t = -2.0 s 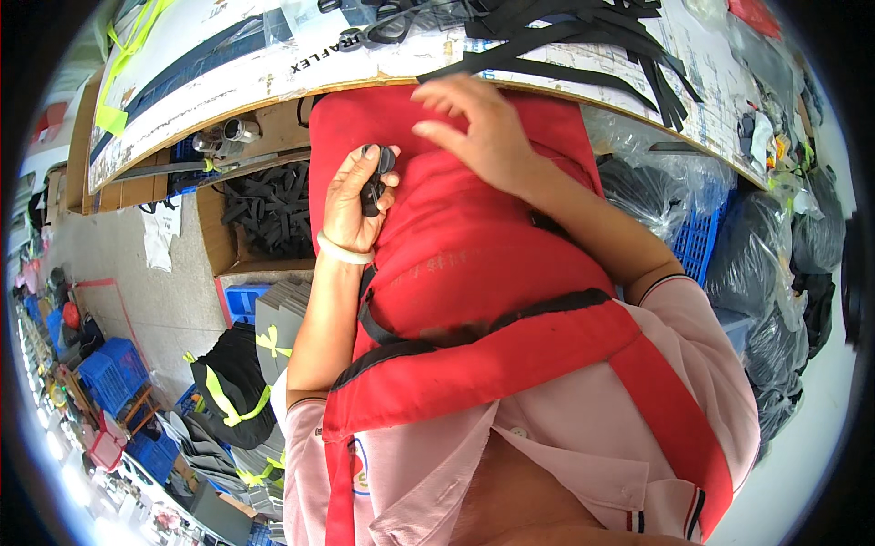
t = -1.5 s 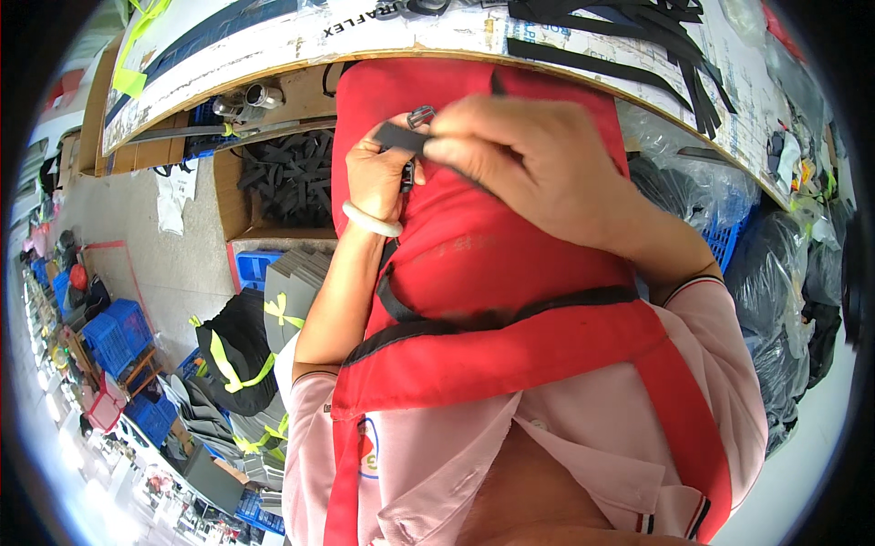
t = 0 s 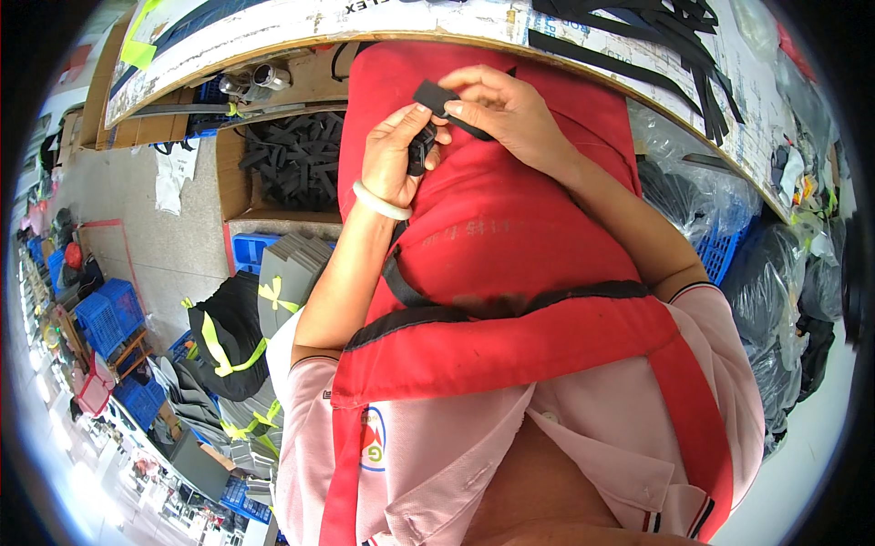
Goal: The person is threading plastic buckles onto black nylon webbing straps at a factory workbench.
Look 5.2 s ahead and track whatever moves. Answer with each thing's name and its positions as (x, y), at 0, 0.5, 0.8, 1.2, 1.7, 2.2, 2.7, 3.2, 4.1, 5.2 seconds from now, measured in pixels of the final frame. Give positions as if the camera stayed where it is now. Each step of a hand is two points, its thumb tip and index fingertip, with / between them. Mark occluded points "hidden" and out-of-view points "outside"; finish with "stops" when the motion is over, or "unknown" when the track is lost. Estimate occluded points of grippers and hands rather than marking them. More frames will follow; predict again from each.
black webbing strap: (462, 117) (452, 113) (449, 113) (434, 123) hidden hidden hidden hidden hidden hidden
black webbing strap: (618, 64) (618, 64) (618, 64) (618, 64) (609, 66) (472, 144) (476, 134) (477, 131) (442, 105) hidden
handful of black plastic buckles: (418, 150) (422, 149) (421, 148) (398, 165) (289, 188) (398, 158) (394, 141) (392, 140) hidden (328, 172)
black plastic buckle: (427, 104) (441, 97) (444, 102) (428, 129) hidden hidden hidden hidden hidden hidden
left hand: (424, 107)/(442, 113) (430, 104)/(432, 95) (432, 110)/(434, 98) (409, 134)/(415, 122) (275, 162)/(274, 143) (395, 110)/(417, 114) (424, 119)/(425, 107) (420, 117)/(414, 102) (417, 102)/(426, 94) (332, 166)/(321, 135)
right hand: (458, 107)/(448, 103) (458, 119)/(475, 136) (459, 116)/(472, 135) (442, 105)/(445, 119) (558, 54)/(562, 42) (443, 113)/(442, 131) (448, 99)/(444, 119) (448, 91)/(440, 108) (454, 105)/(463, 115) (412, 125)/(415, 130)

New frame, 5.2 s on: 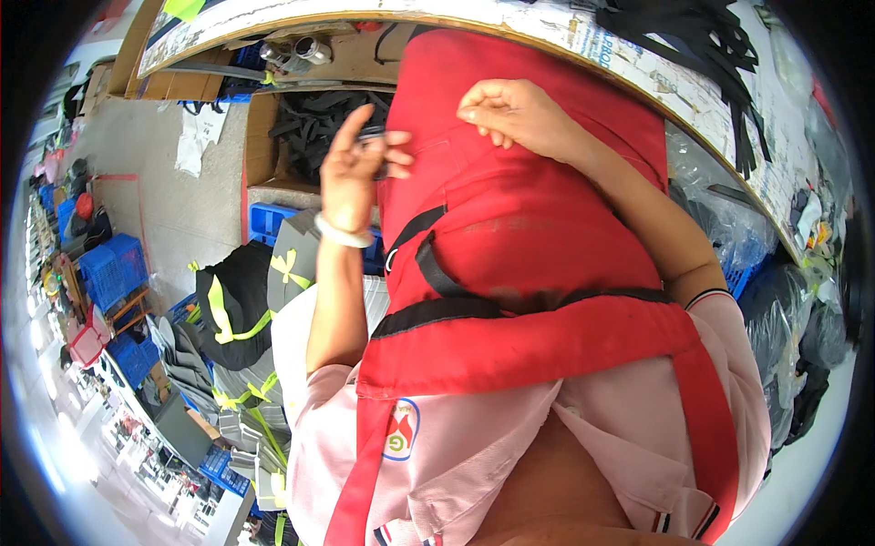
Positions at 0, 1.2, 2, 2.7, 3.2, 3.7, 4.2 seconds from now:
black webbing strap: hidden (684, 91) (571, 87) (559, 124) (547, 121) (542, 85) (529, 109)
handful of black plastic buckles: (372, 147) (480, 134) (495, 132) (483, 112) (487, 116) (490, 121) hidden
black plastic buckle: hidden (496, 105) (543, 126) (522, 84) stops
left hand: (378, 142)/(369, 110) (488, 101)/(499, 115) (537, 132)/(545, 127) (517, 98)/(519, 84) (517, 106)/(518, 90) (508, 82)/(513, 83) (512, 93)/(515, 85)
right hand: (466, 113)/(466, 119) (617, 76)/(617, 61) (549, 93)/(533, 84) (552, 86)/(537, 106) (546, 82)/(528, 75) (560, 85)/(550, 76) (544, 89)/(538, 95)

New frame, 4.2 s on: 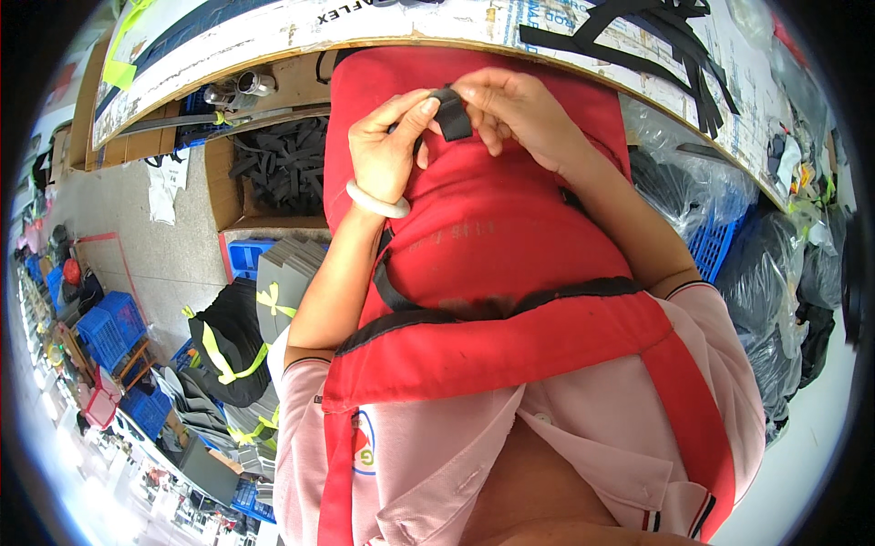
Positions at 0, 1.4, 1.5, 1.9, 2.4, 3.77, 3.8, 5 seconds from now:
black webbing strap: (611, 55) (498, 118) (500, 123) (500, 116) (483, 140) (451, 123) (449, 125) (223, 157)
black plastic buckle: hidden (427, 143) (422, 143) (432, 135) (421, 101) (417, 100) (416, 102) hidden
left hand: (433, 105)/(436, 95) (415, 129)/(431, 105) (412, 135)/(427, 110) (425, 134)/(438, 129) (415, 118)/(429, 112) (409, 112)/(425, 103) (406, 111)/(420, 103) (213, 199)/(202, 178)
right hand: (464, 94)/(462, 99) (449, 123)/(434, 112) (450, 135)/(436, 122) (451, 129)/(446, 120) (450, 104)/(446, 126) (437, 97)/(429, 91) (438, 100)/(430, 93) (584, 68)/(580, 33)

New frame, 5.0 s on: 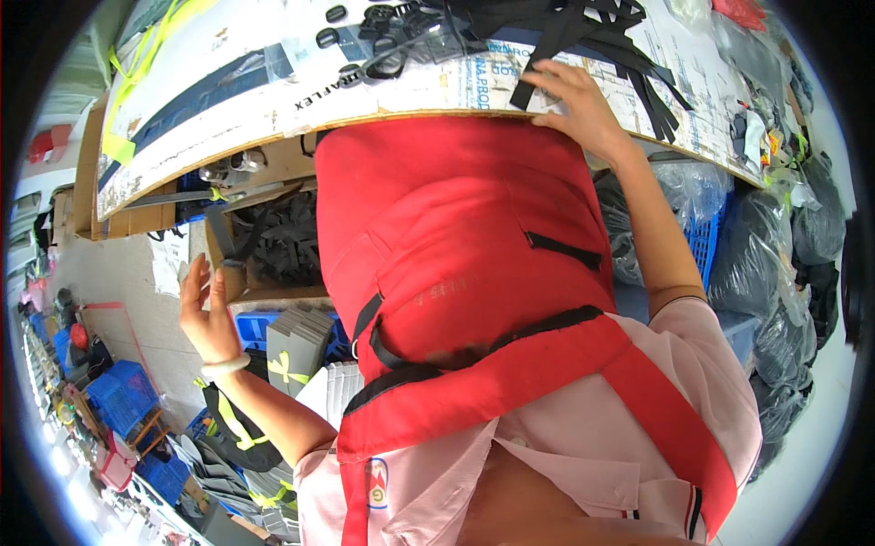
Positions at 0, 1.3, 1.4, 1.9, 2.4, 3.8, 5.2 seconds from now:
black webbing strap: (541, 60) (532, 71) (534, 71) (477, 110) (469, 154) (459, 187) (414, 161)
handful of black plastic buckles: (376, 25) (360, 15) (357, 14) (380, 100) (375, 153) (381, 187) (373, 195)
black plastic buckle: hidden hidden hidden hidden (423, 143) (411, 148) (405, 164)
left hand: (223, 274)/(210, 255) (380, 5)/(374, 10) outside/(361, 4) (357, 57)/(375, 58) (359, 117)/(376, 114) (412, 166)/(409, 153) (407, 173)/(406, 161)
right hand: (535, 111)/(525, 79) (500, 90)/(503, 82) (504, 88)/(505, 78) (441, 120)/(432, 120) (431, 153)/(428, 158) (434, 152)/(419, 136) (422, 159)/(423, 158)

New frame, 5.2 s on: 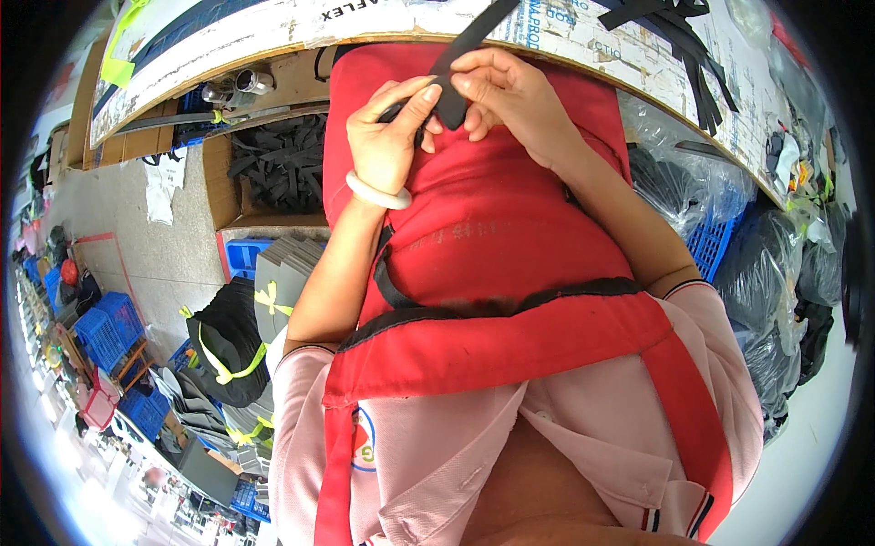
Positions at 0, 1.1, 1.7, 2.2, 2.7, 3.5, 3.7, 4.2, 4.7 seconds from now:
black webbing strap: hidden hidden (651, 28) (558, 88) (500, 134) (480, 125) (472, 99) (464, 91) (459, 101)
handful of black plastic buckles: (396, 116) (367, 144) (395, 142) (411, 147) (404, 117) (417, 143) (424, 138) (423, 140) (407, 117)
black plastic buckle: hidden (423, 111) (413, 104) (443, 100) (443, 90) (447, 104) (447, 84) stops
left hand: (440, 97)/(439, 85) (406, 139)/(404, 117) (404, 104)/(413, 98) (434, 108)/(439, 107) (439, 109)/(436, 103) (427, 98)/(441, 94) (429, 91)/(448, 93) (441, 93)/(444, 87) (446, 103)/(444, 90)
right hand: (459, 85)/(459, 85) (434, 104)/(430, 110) (612, 24)/(617, 12) (518, 86)/(512, 79) (470, 88)/(465, 108) (469, 98)/(463, 91) (468, 88)/(459, 83) (486, 84)/(472, 80) (471, 90)/(471, 75)

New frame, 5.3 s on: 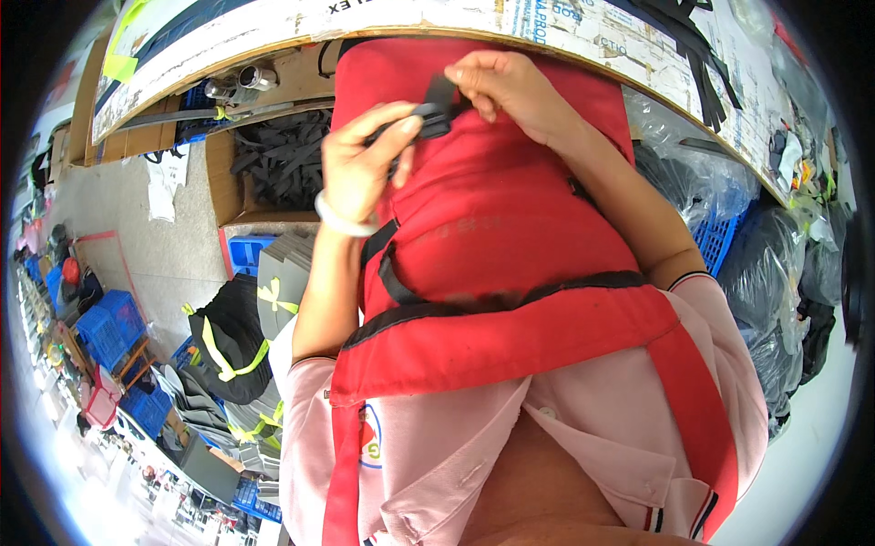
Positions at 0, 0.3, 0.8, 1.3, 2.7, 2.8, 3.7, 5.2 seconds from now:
black webbing strap: (439, 101) (335, 136) hidden hidden hidden hidden hidden hidden
black webbing strap: hidden hidden hidden hidden (520, 127) (519, 124) (476, 90) hidden
handful of black plastic buckles: (380, 141) (226, 213) (372, 156) (422, 132) (433, 117) (428, 112) (430, 121) (409, 128)
left hand: (409, 128)/(411, 112) (212, 188)/(209, 168) (370, 107)/(388, 95) (423, 97)/(444, 113) (455, 88)/(463, 81) (457, 89)/(460, 75) (443, 79)/(448, 75) (431, 129)/(432, 123)
right hand: (457, 75)/(452, 91) (437, 88)/(432, 98) (442, 90)/(439, 105) outside (488, 81)/(482, 99) (488, 76)/(481, 95) (485, 83)/(483, 78) (442, 117)/(441, 118)

